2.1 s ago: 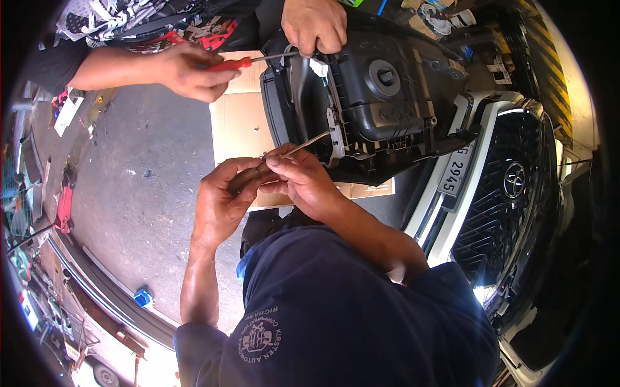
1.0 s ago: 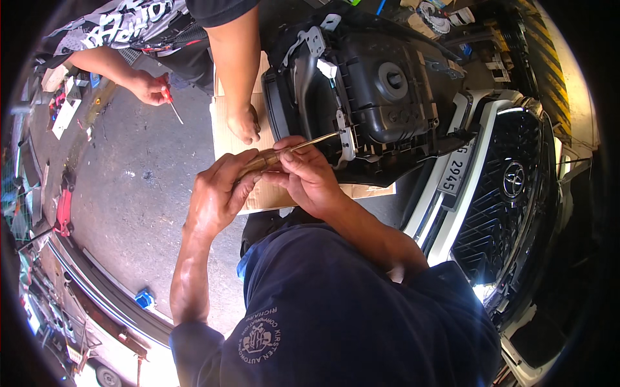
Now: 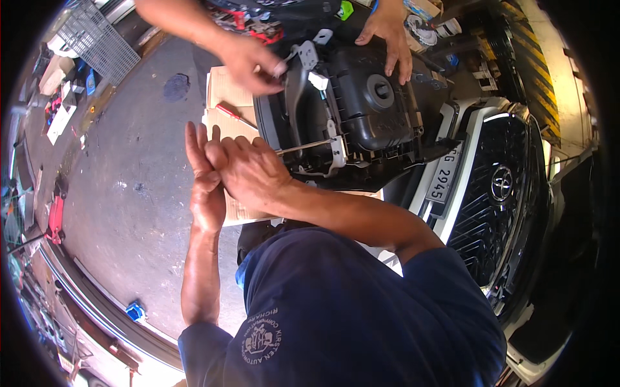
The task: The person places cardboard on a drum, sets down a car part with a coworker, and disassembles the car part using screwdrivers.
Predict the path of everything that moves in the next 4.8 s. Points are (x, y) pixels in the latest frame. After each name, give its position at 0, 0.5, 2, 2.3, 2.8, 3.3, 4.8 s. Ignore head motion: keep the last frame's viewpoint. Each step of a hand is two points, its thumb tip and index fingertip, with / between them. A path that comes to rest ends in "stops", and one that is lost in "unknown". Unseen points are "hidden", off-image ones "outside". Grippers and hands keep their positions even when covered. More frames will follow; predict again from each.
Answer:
brown-handled screwdriver: (281, 152) (281, 152) (294, 154) (288, 156) (281, 153) (291, 157) (283, 187)
left hand: (213, 174)/(193, 120) (223, 163)/(190, 121) (230, 157)/(233, 156) (246, 172)/(245, 156) (251, 165)/(246, 147) (249, 160)/(245, 147) (287, 119)/(292, 130)
right hand: (224, 170)/(220, 149) (226, 172)/(234, 165) (279, 141)/(265, 146) (284, 148)/(271, 149) (272, 152)/(267, 148) (276, 151)/(272, 152) (284, 160)/(280, 164)

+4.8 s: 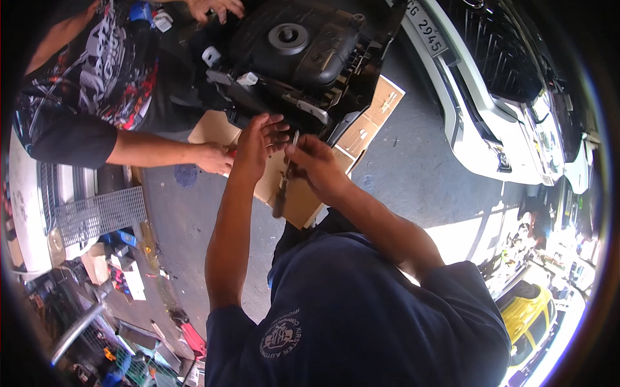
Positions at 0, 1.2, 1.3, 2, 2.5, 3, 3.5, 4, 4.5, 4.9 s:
brown-handled screwdriver: (287, 174) (300, 189) (296, 185) (278, 174) (278, 174) (278, 174) hidden hidden hidden hidden
large black plastic car part: (295, 60) (295, 60) (295, 60) (295, 60) (294, 70) (299, 71) (298, 78) (299, 75) (293, 74) (292, 76)
left hand: (265, 115)/(279, 118) (284, 165)/(276, 156) (277, 164)/(267, 153) (320, 136)/(310, 121) (318, 134)/(303, 123) (320, 142)/(309, 134) (324, 134)/(294, 117) (310, 133)/(283, 126) (296, 128)/(276, 124) (298, 113)/(288, 116)
right hand: (291, 145)/(292, 149) (320, 166)/(322, 172) (317, 165)/(319, 170) (387, 125)/(384, 123) (367, 61)/(372, 52) (370, 72)/(375, 56) (371, 82)/(375, 61) (368, 92)/(373, 69) (352, 82)/(364, 69) (367, 81)/(370, 71)

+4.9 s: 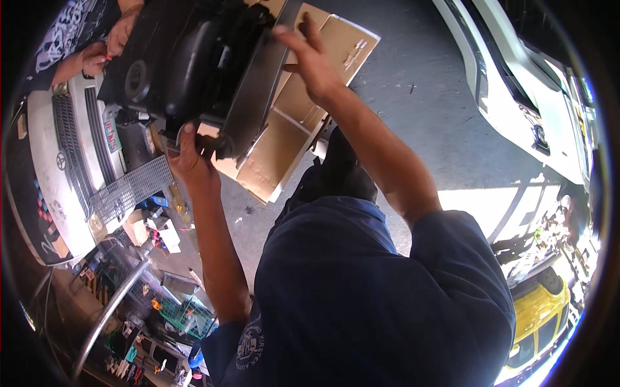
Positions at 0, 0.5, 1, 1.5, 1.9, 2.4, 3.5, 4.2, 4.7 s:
brown-handled screwdriver: hidden hidden (305, 154) (283, 64) (290, 60) (293, 56) (290, 66) (286, 70) (283, 64)
large black plastic car part: (194, 73) (192, 74) (190, 61) stops
left hand: (188, 124)/(191, 122) (201, 124)/(188, 119) (220, 149)/(169, 141) (268, 104)/(262, 98) (250, 78)/(245, 69) (262, 83)/(246, 69) (263, 89)/(248, 75) (259, 85)/(248, 75) (251, 71)/(256, 78)
right hand: (274, 45)/(306, 21) (242, 155)/(250, 166) (305, 155)/(305, 159) (323, 79)/(321, 69) (315, 81)/(312, 75) (315, 73)/(311, 73) (314, 80)/(308, 91) (312, 79)/(299, 97) (306, 81)/(305, 85)

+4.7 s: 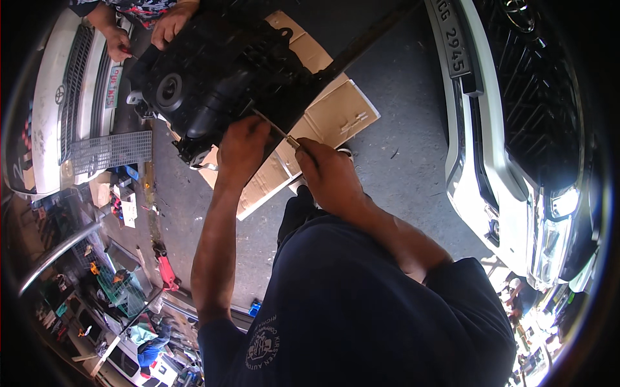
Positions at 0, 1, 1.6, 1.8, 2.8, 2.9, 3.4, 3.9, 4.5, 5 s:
brown-handled screwdriver: (293, 142) (309, 124) (297, 127) (298, 131) (293, 125) (294, 125) (293, 122) (298, 122) (295, 121) (289, 145)
large black plastic car part: (217, 87) (217, 87) (217, 87) (217, 87) (217, 87) (217, 87) (217, 87) (228, 74) (226, 77) (219, 84)
left hand: (264, 121)/(265, 124) (277, 99)/(282, 106) (274, 102)/(281, 109) (277, 104)/(281, 111) (272, 101)/(275, 108) (272, 100)/(275, 107) (267, 99)/(273, 101) (239, 97)/(243, 77) (242, 104)/(252, 91) (239, 116)/(244, 106)
right hand: (303, 152)/(301, 151) (313, 138)/(313, 134) (310, 132)/(309, 126) (309, 141)/(305, 141) (306, 143)/(307, 132) (306, 145)/(311, 126) (309, 133)/(315, 128) (322, 124)/(318, 122) (320, 134)/(321, 116) (311, 153)/(314, 132)

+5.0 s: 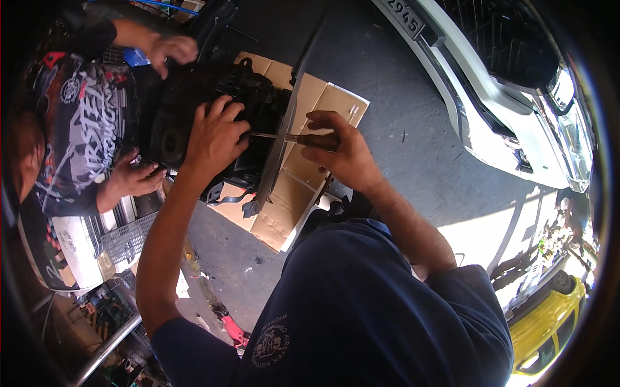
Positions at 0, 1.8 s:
large black plastic car part: (219, 126) (278, 105)
left hand: (243, 137)/(245, 126) (269, 227)/(265, 220)
right hand: (314, 137)/(310, 120) (314, 195)/(308, 188)

